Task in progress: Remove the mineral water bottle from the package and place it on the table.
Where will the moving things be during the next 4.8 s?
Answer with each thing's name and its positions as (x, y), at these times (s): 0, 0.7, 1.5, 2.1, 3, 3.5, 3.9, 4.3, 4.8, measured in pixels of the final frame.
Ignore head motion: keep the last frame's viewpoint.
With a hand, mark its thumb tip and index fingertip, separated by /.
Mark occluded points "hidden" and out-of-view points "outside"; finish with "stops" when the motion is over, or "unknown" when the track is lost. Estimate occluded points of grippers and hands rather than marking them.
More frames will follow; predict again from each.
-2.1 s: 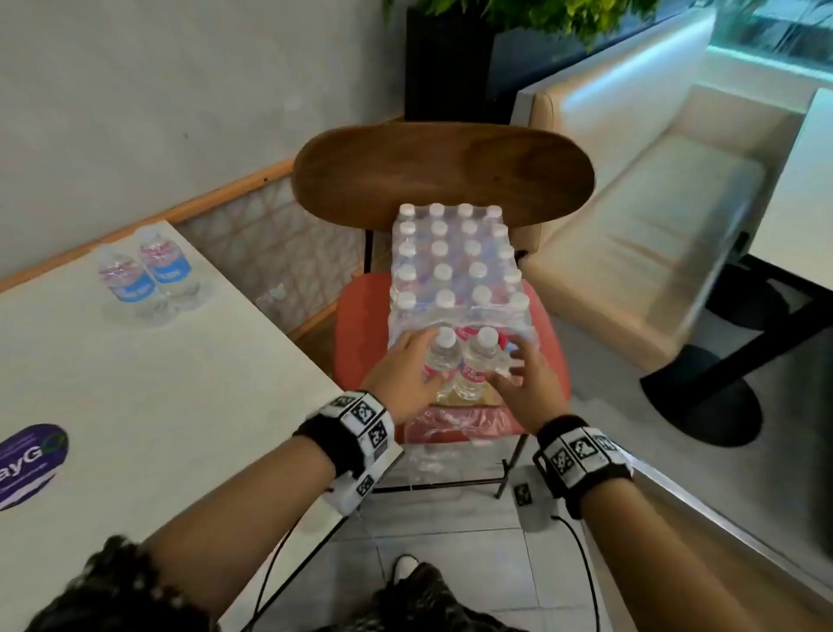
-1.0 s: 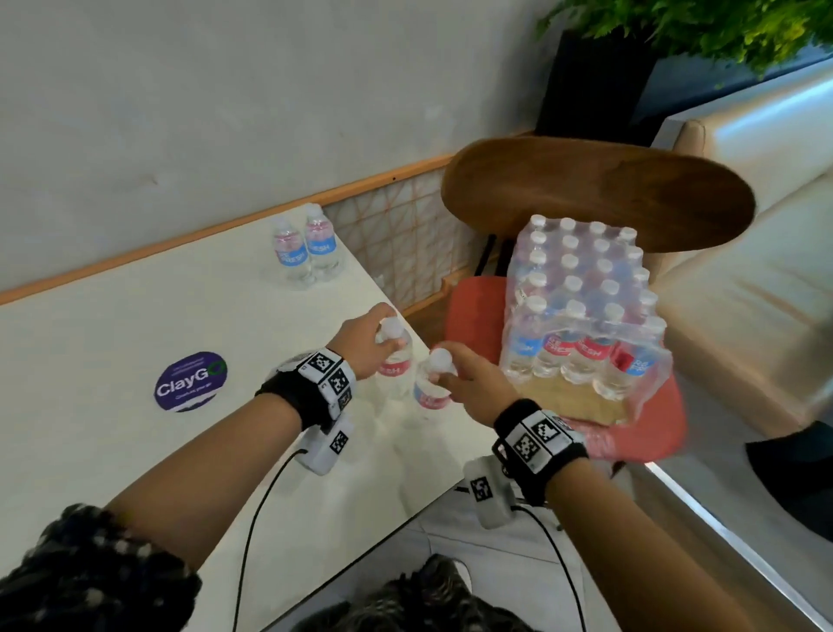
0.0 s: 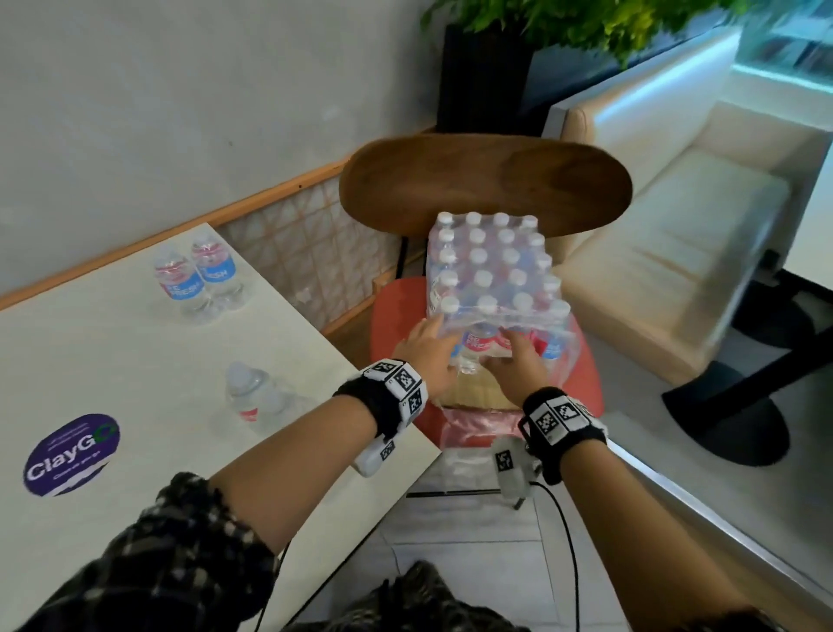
small water bottle: (242, 383) (242, 383) (242, 383) (242, 383) (242, 383) (271, 403) (270, 417) (275, 416) (268, 431)
small water bottle: hidden (480, 358) (441, 401) (342, 445) (286, 466) (285, 470) (278, 475) stops
small water bottle: hidden hidden hidden (435, 399) (315, 420) (311, 399) (308, 413) (304, 405) (303, 406)
left hand: (454, 366)/(462, 331) (481, 375)/(480, 337) (450, 393)/(449, 368) (341, 431)/(349, 411) (290, 463)/(297, 424) (276, 403)/(271, 378) (270, 417)/(266, 390) (271, 416)/(264, 380) (257, 423)/(261, 389)
right hand: (484, 359)/(495, 333) (474, 360)/(476, 346) (454, 334)/(460, 335) (434, 393)/(434, 370) (315, 403)/(311, 378) (268, 460)/(274, 425) (271, 459)/(276, 420) (250, 433)/(311, 364) (278, 427)/(315, 371)

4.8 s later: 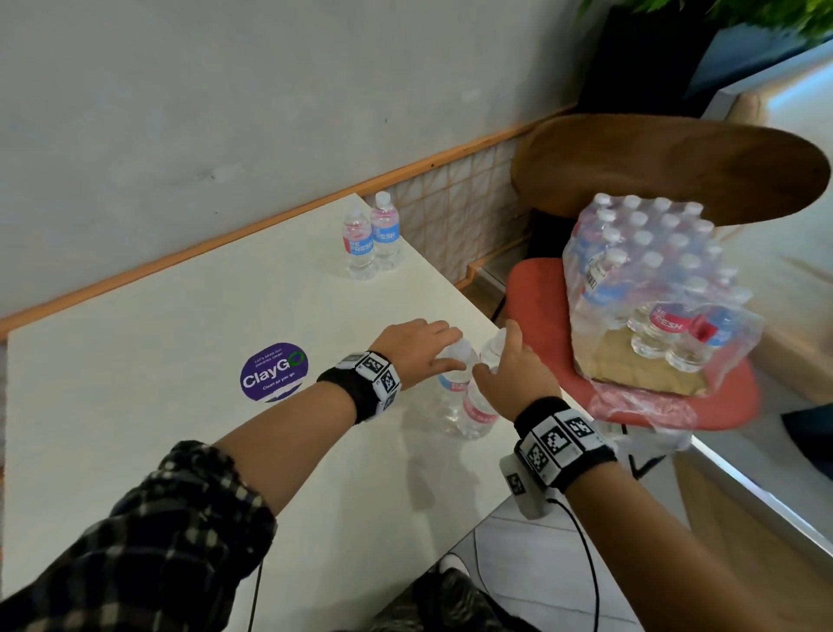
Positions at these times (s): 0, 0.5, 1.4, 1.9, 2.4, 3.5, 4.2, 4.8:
small water bottle: (454, 371) (366, 396) (158, 399) (140, 388) (133, 395) stops
small water bottle: hidden (315, 448) (111, 470) (92, 478) (71, 468) stops
small water bottle: (478, 407) (478, 428) (432, 443) (433, 440) (424, 444) (425, 402) (360, 422) (243, 404)
small water bottle: (492, 353) (480, 378) (425, 390) (422, 388) (420, 388) (405, 454) (327, 440) (216, 456)
left hand: (464, 359)/(457, 333) (364, 379)/(353, 363) (152, 381)/(134, 376) (136, 385)/(127, 369) (95, 404)/(120, 380) (429, 439)/(423, 384) (373, 407)/(364, 362) (239, 379)/(216, 376)
right hand: (484, 365)/(512, 322) (492, 363)/(500, 343) (435, 380)/(439, 359) (434, 374)/(439, 352) (428, 381)/(431, 362) (430, 367)/(434, 356) (361, 393)/(362, 372) (421, 387)/(418, 379)

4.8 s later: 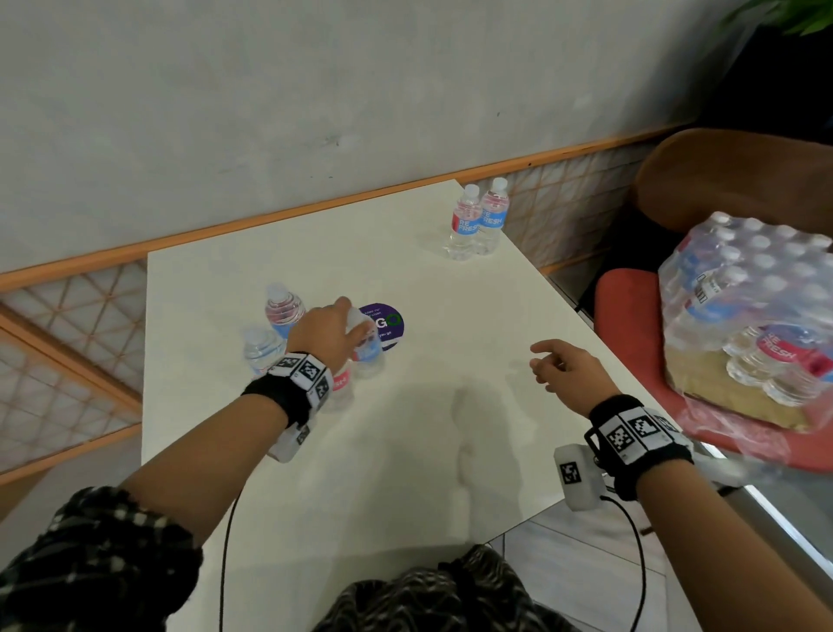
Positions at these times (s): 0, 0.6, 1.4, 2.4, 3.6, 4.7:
small water bottle: (364, 344) (336, 345) hidden hidden hidden hidden
small water bottle: (337, 384) (313, 384) hidden hidden hidden hidden
small water bottle: hidden hidden hidden (760, 343) (676, 325) hidden
small water bottle: hidden hidden hidden hidden (818, 364) (630, 368)
left hand: (368, 320)/(345, 315) (330, 322)/(319, 290) (705, 368)/(703, 351) (750, 344)/(759, 307) (671, 319)/(658, 301) (635, 361)/(637, 337)
right hand: (533, 360)/(529, 352) (505, 375)/(503, 366) (748, 389)/(740, 379) (742, 334)/(744, 317) (791, 357)/(824, 350) (754, 348)/(751, 335)

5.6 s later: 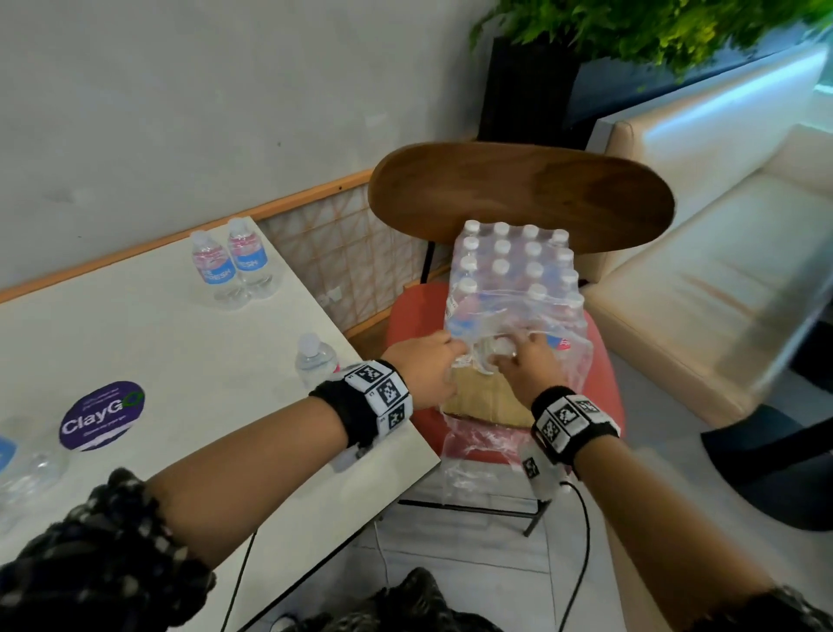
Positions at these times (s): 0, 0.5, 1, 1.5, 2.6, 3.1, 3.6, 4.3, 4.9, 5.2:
small water bottle: hidden (476, 373) (460, 378) (437, 382) (307, 417) hidden hidden hidden hidden hidden
small water bottle: hidden hidden hidden hidden (450, 381) (395, 390) (325, 420) (301, 433) stops
small water bottle: hidden hidden hidden hidden hidden hidden hidden hidden (421, 379) (360, 414)
left hand: (457, 384)/(468, 349) (482, 367)/(498, 337) (466, 370)/(482, 355) (431, 370)/(439, 356) (299, 399)/(317, 387) (411, 407)/(423, 335) (336, 415)/(345, 387) (357, 392)/(363, 374) (436, 386)/(436, 353) (377, 401)/(368, 376)
right hand: (497, 356)/(500, 337) (520, 338)/(525, 356) (476, 332)/(482, 329) (484, 330)/(488, 321) (452, 363)/(452, 351) (396, 378)/(399, 370) (489, 360)/(503, 353) (512, 351)/(517, 345) (478, 351)/(472, 342) (526, 346)/(546, 350)

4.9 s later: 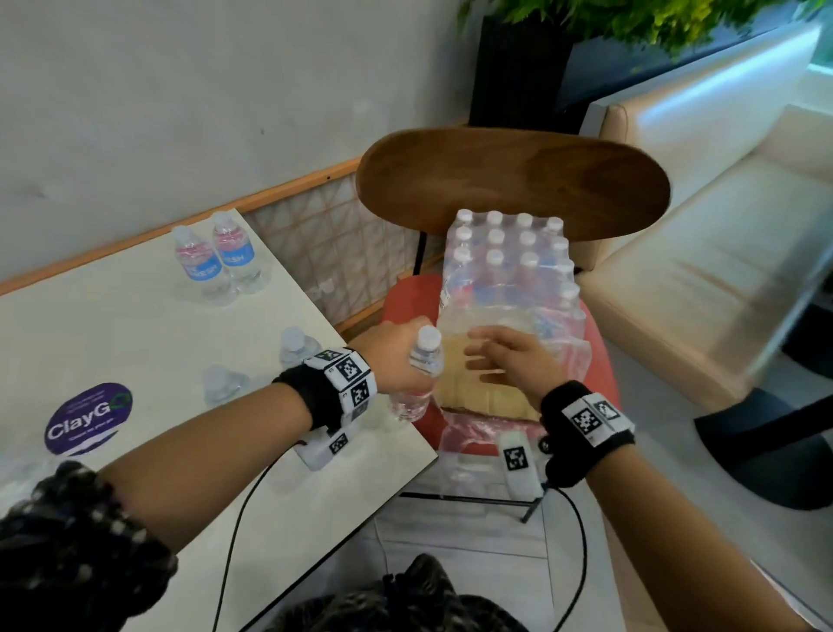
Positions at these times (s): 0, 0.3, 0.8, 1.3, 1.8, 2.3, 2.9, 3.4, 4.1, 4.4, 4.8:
small water bottle: (294, 434) (294, 434) (294, 434) (294, 434) (294, 434) (294, 434) (294, 434) (294, 434) (187, 463) (122, 490) hidden
small water bottle: (416, 374) (356, 411) (332, 422) hidden hidden hidden (279, 452) (279, 452) (279, 452) (211, 479) (104, 511)
small water bottle: hidden hidden hidden (532, 335) (436, 407) (363, 410) (305, 420) (305, 420) (261, 438) (183, 473) (63, 504)
left hand: (433, 383)/(432, 349) (373, 399)/(363, 373) (318, 422)/(344, 389) (387, 396)/(401, 357) (446, 418)/(453, 375) (369, 410)/(355, 394) (346, 389)/(344, 349) (224, 388)/(218, 331) (165, 489)/(177, 430) (83, 513)/(98, 460) (37, 547)/(64, 437)
right hand: (475, 346)/(468, 337) (523, 339)/(544, 342) (555, 377)/(561, 357) (510, 362)/(536, 364) (426, 423)/(434, 379) (353, 428)/(356, 379) (363, 422)/(371, 378) (321, 451)/(339, 387) (242, 492)/(288, 418) (172, 523)/(210, 459) (66, 557)/(135, 456)

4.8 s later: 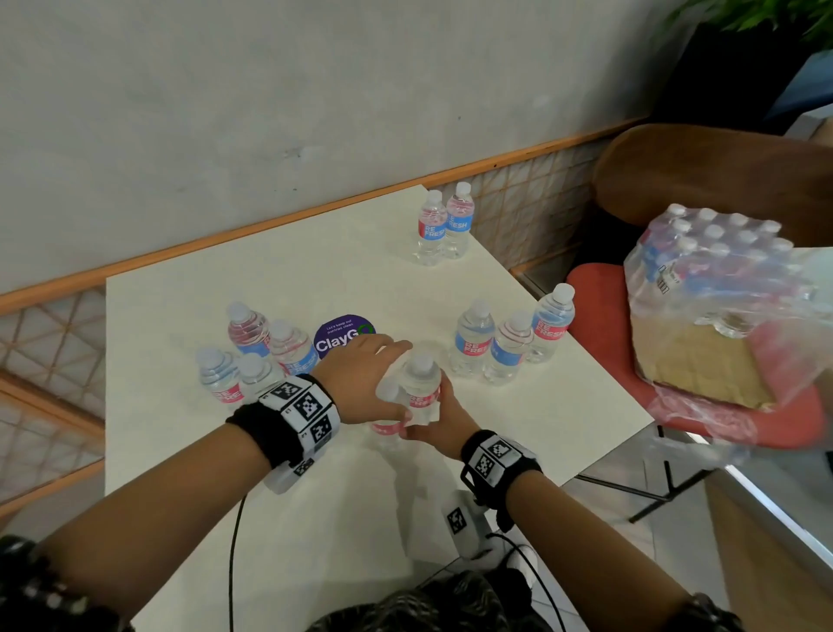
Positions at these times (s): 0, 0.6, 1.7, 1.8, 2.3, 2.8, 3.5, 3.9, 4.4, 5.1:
small water bottle: (474, 336) (474, 336) (486, 322) (481, 336) (437, 418) (335, 476) (228, 434) (221, 436) stops
small water bottle: (509, 347) (509, 347) (509, 346) (511, 346) (507, 349) (504, 350) (504, 350) (493, 364) (463, 399) (333, 466)
small water bottle: (387, 410) (334, 417) hidden hidden hidden (317, 417) stops
small water bottle: (419, 388) (364, 385) (365, 376) stops
left hand: (410, 415)/(409, 340) (340, 425)/(346, 335) (500, 325)/(489, 292) (493, 321)/(487, 304) (450, 408)/(451, 391) (343, 469)/(350, 442) (230, 413)/(221, 393) (267, 367)/(239, 338) (491, 391)/(486, 351) (338, 462)/(348, 441)
right hand: (398, 433)/(427, 369) (340, 430)/(383, 360) (518, 342)/(533, 310) (517, 338)/(528, 308) (506, 334)/(510, 315) (507, 334)/(514, 315) (506, 335)/(515, 315) (494, 352)/(499, 328) (539, 341)/(540, 327) (549, 302)/(557, 289)

